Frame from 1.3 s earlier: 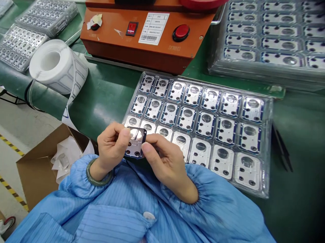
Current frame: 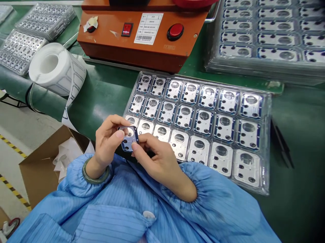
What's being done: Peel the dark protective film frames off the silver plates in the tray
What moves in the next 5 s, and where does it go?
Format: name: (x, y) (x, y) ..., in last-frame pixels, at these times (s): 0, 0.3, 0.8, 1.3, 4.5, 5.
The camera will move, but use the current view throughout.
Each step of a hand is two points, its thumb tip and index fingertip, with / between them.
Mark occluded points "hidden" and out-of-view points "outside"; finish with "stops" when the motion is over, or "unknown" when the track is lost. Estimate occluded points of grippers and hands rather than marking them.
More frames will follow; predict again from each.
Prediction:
silver plate with holes: (128, 138) (127, 141) (126, 129) (124, 125) (130, 124) (130, 124)
white roll of film frames: (51, 68) (51, 68) (51, 68) (51, 68) (53, 87) (52, 88)
left hand: (124, 131)/(128, 128) (122, 129)/(126, 135) (116, 119)/(120, 119) (113, 116)/(117, 115) (42, 143)/(61, 143) (44, 135)/(58, 135)
right hand: (133, 145)/(134, 148) (133, 146)/(132, 150) (135, 140)/(132, 142) (136, 142)/(134, 143) (129, 138)/(130, 139) (129, 138)/(130, 140)

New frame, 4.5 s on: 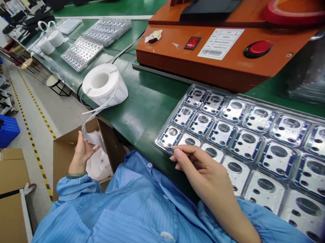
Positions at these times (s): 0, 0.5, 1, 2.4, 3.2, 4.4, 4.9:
left hand: (80, 129)/(93, 133) (84, 123)/(94, 126) unknown
right hand: (175, 150)/(172, 152) (176, 151)/(173, 152) (176, 152)/(173, 153) (181, 154)/(177, 151) (197, 164)/(197, 171) (205, 163)/(204, 167) (198, 160)/(196, 167)

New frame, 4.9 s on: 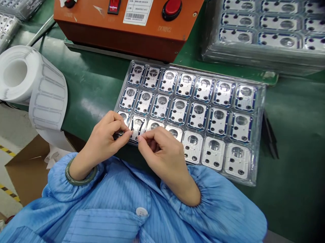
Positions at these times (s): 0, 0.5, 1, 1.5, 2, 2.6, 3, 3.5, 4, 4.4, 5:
silver plate with holes: (138, 127) (138, 127) (138, 127) (138, 127) (138, 127) (138, 127) (137, 127) (141, 127) (149, 126) (148, 128) (139, 132)
dark film frame: (137, 128) (136, 128) (136, 128) (136, 128) (136, 128) (136, 128) (136, 128) (141, 127) (148, 127) (148, 129) (139, 133)
left hand: (130, 132)/(128, 133) (129, 131)/(128, 133) (129, 132)/(128, 133) (129, 133)/(128, 133) (128, 133)/(128, 133) (128, 133)/(128, 133) (127, 133)/(127, 132) (130, 137)/(131, 136) (134, 138)/(131, 127) (134, 136)/(136, 119) (130, 129)/(133, 124)
right hand: (142, 137)/(142, 144) (141, 137)/(141, 144) (140, 137)/(140, 143) (140, 137)/(139, 142) (144, 138)/(142, 143) (144, 138)/(144, 144) (141, 137)/(142, 141) (148, 141)/(149, 142) (153, 142)/(153, 140) (152, 142)/(154, 144) (146, 146)/(147, 147)

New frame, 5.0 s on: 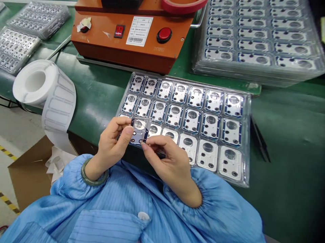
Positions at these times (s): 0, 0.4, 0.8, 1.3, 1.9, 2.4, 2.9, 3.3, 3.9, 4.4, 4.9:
silver plate with holes: (139, 132) (134, 134) (131, 138) (132, 137) (131, 136) (142, 152) (146, 158) (147, 159) (139, 153) (138, 155) (137, 137)
dark film frame: (139, 132) (134, 134) (131, 138) (133, 137) (132, 137) (142, 152) (146, 158) (146, 159) (139, 153) (138, 155) (137, 137)
left hand: (131, 128)/(133, 124) (128, 129)/(130, 128) (124, 126)/(126, 131) (124, 125)/(125, 131) (124, 123)/(125, 131) (137, 138)/(135, 143) (144, 144)/(141, 149) (146, 143)/(142, 150) (140, 143)/(140, 146) (133, 142)/(137, 147) (131, 126)/(132, 129)
right hand: (145, 145)/(145, 145) (141, 147)/(142, 149) (140, 150)/(140, 151) (148, 148)/(141, 149) (143, 145)/(141, 148) (152, 144)/(149, 151) (155, 143)/(155, 153) (153, 141)/(154, 153) (143, 151)/(151, 162) (141, 152)/(149, 163) (143, 147)/(145, 156)

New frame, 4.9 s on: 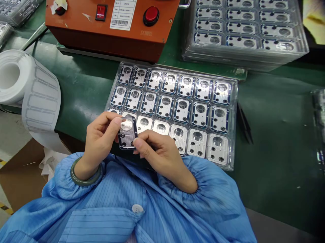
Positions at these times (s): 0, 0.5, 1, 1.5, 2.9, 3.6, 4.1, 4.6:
silver plate with holes: (127, 131) (123, 126) (128, 125) (124, 124) (124, 124) hidden hidden hidden
white roll of film frames: (12, 78) (12, 78) (12, 78) (12, 78) (35, 83) (38, 74) (40, 60) (41, 58)
dark film frame: (127, 131) (123, 126) (128, 125) (124, 124) (124, 124) hidden hidden hidden
left hand: (120, 120)/(122, 123) (112, 114)/(116, 116) (126, 116)/(125, 113) (73, 118)/(76, 111) (50, 138)/(50, 137) (32, 146)/(34, 145) (25, 154)/(26, 152) (33, 155)/(33, 153)
right hand: (134, 140)/(137, 149) (136, 146)/(134, 147) (141, 135)/(137, 135) (142, 135)/(139, 136) (79, 129)/(82, 131) (11, 95)/(30, 82) (20, 78)/(28, 66) (47, 90)/(26, 80)

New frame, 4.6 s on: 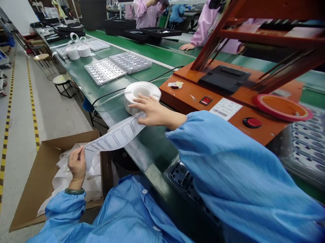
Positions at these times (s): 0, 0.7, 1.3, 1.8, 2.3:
left hand: (84, 150)/(83, 147) (99, 179)/(98, 176) (137, 127)/(137, 118) (148, 122)/(145, 118) (147, 122)/(145, 120)
right hand: (139, 119)/(129, 106) (148, 119)/(144, 121) (161, 125)/(151, 116) (163, 127)/(153, 118) (163, 127)/(153, 117)

